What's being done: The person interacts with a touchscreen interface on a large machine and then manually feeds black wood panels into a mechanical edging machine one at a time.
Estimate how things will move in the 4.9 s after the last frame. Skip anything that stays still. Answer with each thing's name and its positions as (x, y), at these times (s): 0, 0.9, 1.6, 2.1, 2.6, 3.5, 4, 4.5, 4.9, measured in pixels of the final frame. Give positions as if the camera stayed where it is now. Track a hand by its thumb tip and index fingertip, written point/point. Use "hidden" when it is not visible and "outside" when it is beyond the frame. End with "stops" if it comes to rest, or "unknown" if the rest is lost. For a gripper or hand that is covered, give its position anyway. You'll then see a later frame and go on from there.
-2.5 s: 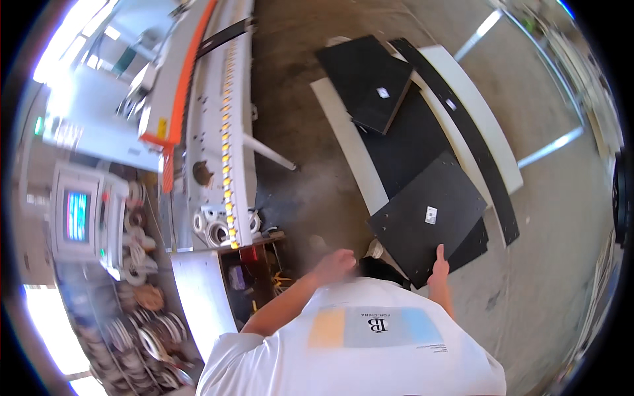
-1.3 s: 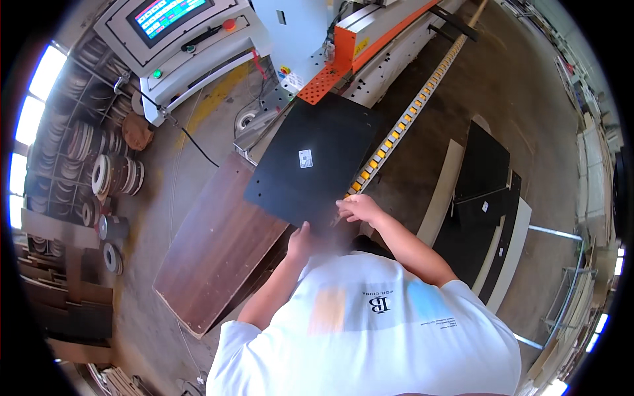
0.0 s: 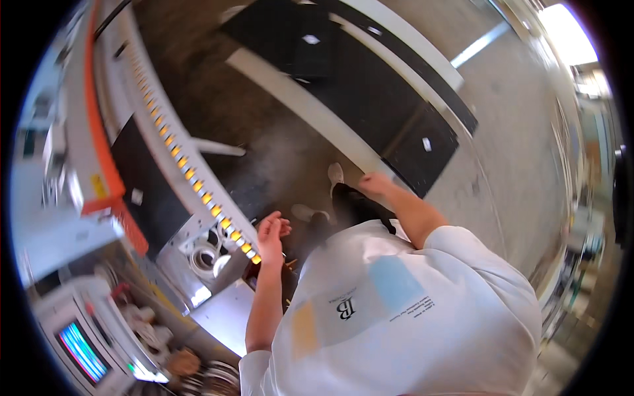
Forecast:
wide black drilled panel: (423, 149) (405, 160) (411, 173) (303, 189) (274, 321) (243, 328) (215, 274) (184, 291) (166, 265)
left hand: (277, 221)/(280, 215) (382, 161)/(369, 153) (405, 196)/(397, 204) (356, 269)/(353, 263) (332, 324)/(332, 317) (318, 314)/(311, 319) (266, 301)/(259, 294) (275, 302)/(269, 297) (292, 308)/(287, 306)
right hand: (361, 186)/(363, 185) (415, 184)/(416, 191) (443, 189)/(437, 201) (368, 174)/(374, 178) (273, 288)/(279, 271) (231, 262)/(242, 251) (247, 196)/(257, 195) (227, 243)/(236, 241) (207, 214)/(217, 210)

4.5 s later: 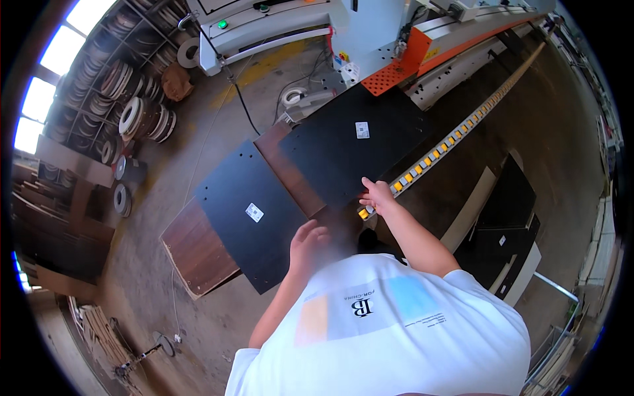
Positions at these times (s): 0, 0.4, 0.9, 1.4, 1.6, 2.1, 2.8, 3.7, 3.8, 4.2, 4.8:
wide black drilled panel: (355, 141) (376, 121) (400, 111) (513, 52) stops
wide black drilled panel: (253, 214) (253, 214) (259, 218) (282, 188) (301, 185) (340, 163) (354, 141) (366, 132) stops
left hand: (317, 229)/(315, 220) (306, 245)/(305, 239) (250, 273)/(249, 276) (317, 240)/(327, 240) (321, 238)/(317, 231) (308, 231)/(296, 211) (309, 206)/(305, 197) (298, 204)/(296, 199) stops
right hand: (364, 177)/(362, 184) (390, 159)/(389, 167) (412, 147)/(411, 154) (340, 233)/(342, 238) (372, 212)/(374, 216) (370, 198)/(370, 200) (367, 181)/(369, 175) (376, 174)/(382, 170) (378, 171)/(385, 167) (379, 169)/(382, 167) (383, 170)/(382, 169)

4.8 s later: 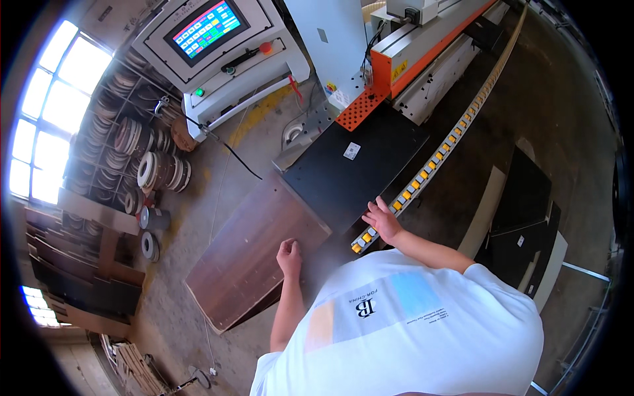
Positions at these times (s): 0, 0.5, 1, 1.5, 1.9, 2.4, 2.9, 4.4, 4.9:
wide black drilled panel: (356, 163) (379, 140) (420, 106) (420, 106) (420, 106) (420, 106) (420, 106) (420, 106) hidden
left hand: (296, 241)/(296, 239) (308, 249)/(308, 247) (306, 288)/(306, 287) (312, 276)/(311, 276) (326, 291)/(323, 292) (334, 291)/(331, 292) (331, 286)/(328, 289) (343, 279)/(338, 286) (452, 233)/(447, 235)
right hand: (372, 201)/(376, 198) (411, 171)/(406, 169) (395, 359)/(395, 358) (391, 376)/(389, 374) (419, 378)/(416, 375) (439, 355)/(440, 351) (448, 329)/(447, 324) (427, 370)/(428, 363) (469, 343)/(465, 343)

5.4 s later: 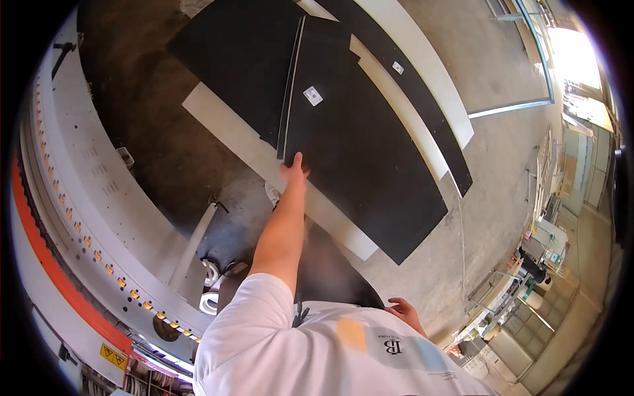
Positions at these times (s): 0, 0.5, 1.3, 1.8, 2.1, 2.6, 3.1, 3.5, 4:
narrow black labeled panel: (316, 96) (316, 150) (236, 376) (216, 387) (212, 384) (183, 363) (156, 352) (156, 352) hidden
narrow black labeled panel: hidden hidden (317, 100) (317, 100) (317, 100) (317, 100) (317, 100) (321, 91) (319, 137)
left hand: (300, 151)/(293, 159) (292, 206)/(286, 201) (255, 369)/(252, 364) (245, 373)/(239, 378) (225, 361)/(215, 363) (193, 345)/(182, 344) (214, 322)/(193, 324) (213, 331)/(195, 336) (214, 331)/(196, 337)
right hand: (387, 308)/(389, 301) (388, 273)/(387, 267) (239, 337)/(237, 329) (205, 354)/(203, 349) (244, 331)/(239, 321) (357, 254)/(356, 251) (330, 212)/(332, 211) (329, 134)/(344, 128) (322, 179)/(326, 174)

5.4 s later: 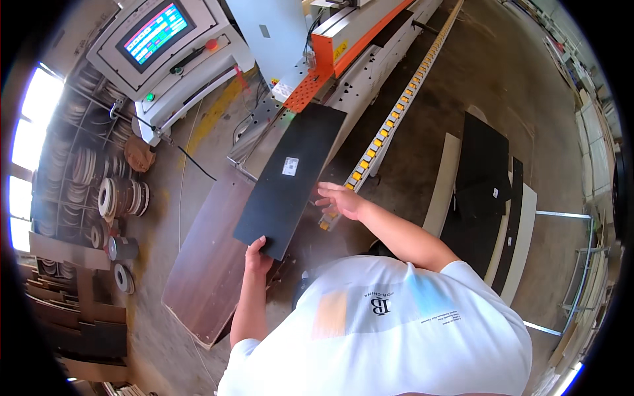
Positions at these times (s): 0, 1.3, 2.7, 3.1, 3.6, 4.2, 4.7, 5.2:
narrow black labeled panel: (290, 177) (284, 146) (296, 120) (296, 120) (296, 120) hidden hidden hidden
narrow black labeled panel: (490, 194) (490, 194) (490, 194) (490, 194) (490, 194) (483, 197) (475, 203) (465, 194)
left hand: (263, 237)/(268, 229) (292, 165)/(291, 154) (325, 265)/(325, 264) (319, 275)/(315, 278) (318, 283)/(313, 285) (335, 274)/(335, 270) (380, 233)/(378, 231) (429, 207)/(427, 206)
right hand: (321, 188)/(315, 188) (416, 265)/(416, 265) (408, 262)/(408, 258) (406, 255)/(406, 252) (423, 247)/(422, 249) (459, 224)/(456, 231) (438, 234)/(432, 237) (442, 225)/(436, 228)

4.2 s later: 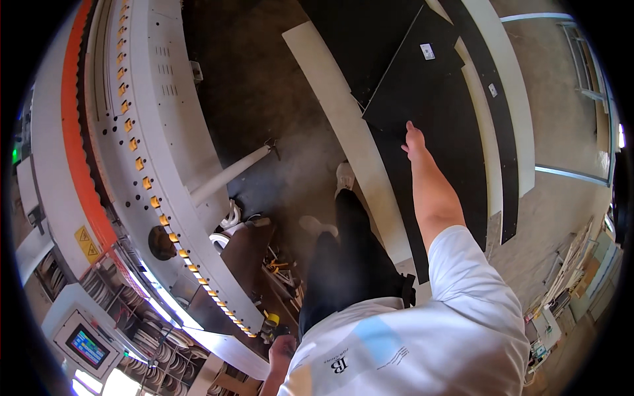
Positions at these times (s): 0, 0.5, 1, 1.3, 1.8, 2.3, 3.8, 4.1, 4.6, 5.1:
narrow black labeled panel: (416, 69) (405, 122) (334, 273) (237, 345) (187, 330) (174, 326) hidden hidden hidden hidden
small black drilled panel: hidden (422, 55) (422, 55) (422, 55) (422, 55) (422, 55) (422, 55) (420, 64) (420, 92) (316, 169)
left hand: (296, 343)/(293, 339) (297, 293)/(296, 287) (316, 248)/(317, 235) (238, 320)/(237, 310) (220, 324)/(219, 321) (205, 300)/(192, 297) (209, 255)/(186, 259) (207, 262)/(184, 268) (210, 258)/(186, 262) (301, 231)/(287, 201)
right hand: (408, 122)/(411, 128) (384, 178)/(380, 181) (360, 230)/(357, 234) (315, 249)/(310, 239) (193, 282)/(197, 277) (251, 278)/(250, 269) (412, 118)/(420, 123) (413, 98)/(426, 109) (409, 143)/(410, 139) (376, 217)/(375, 191)

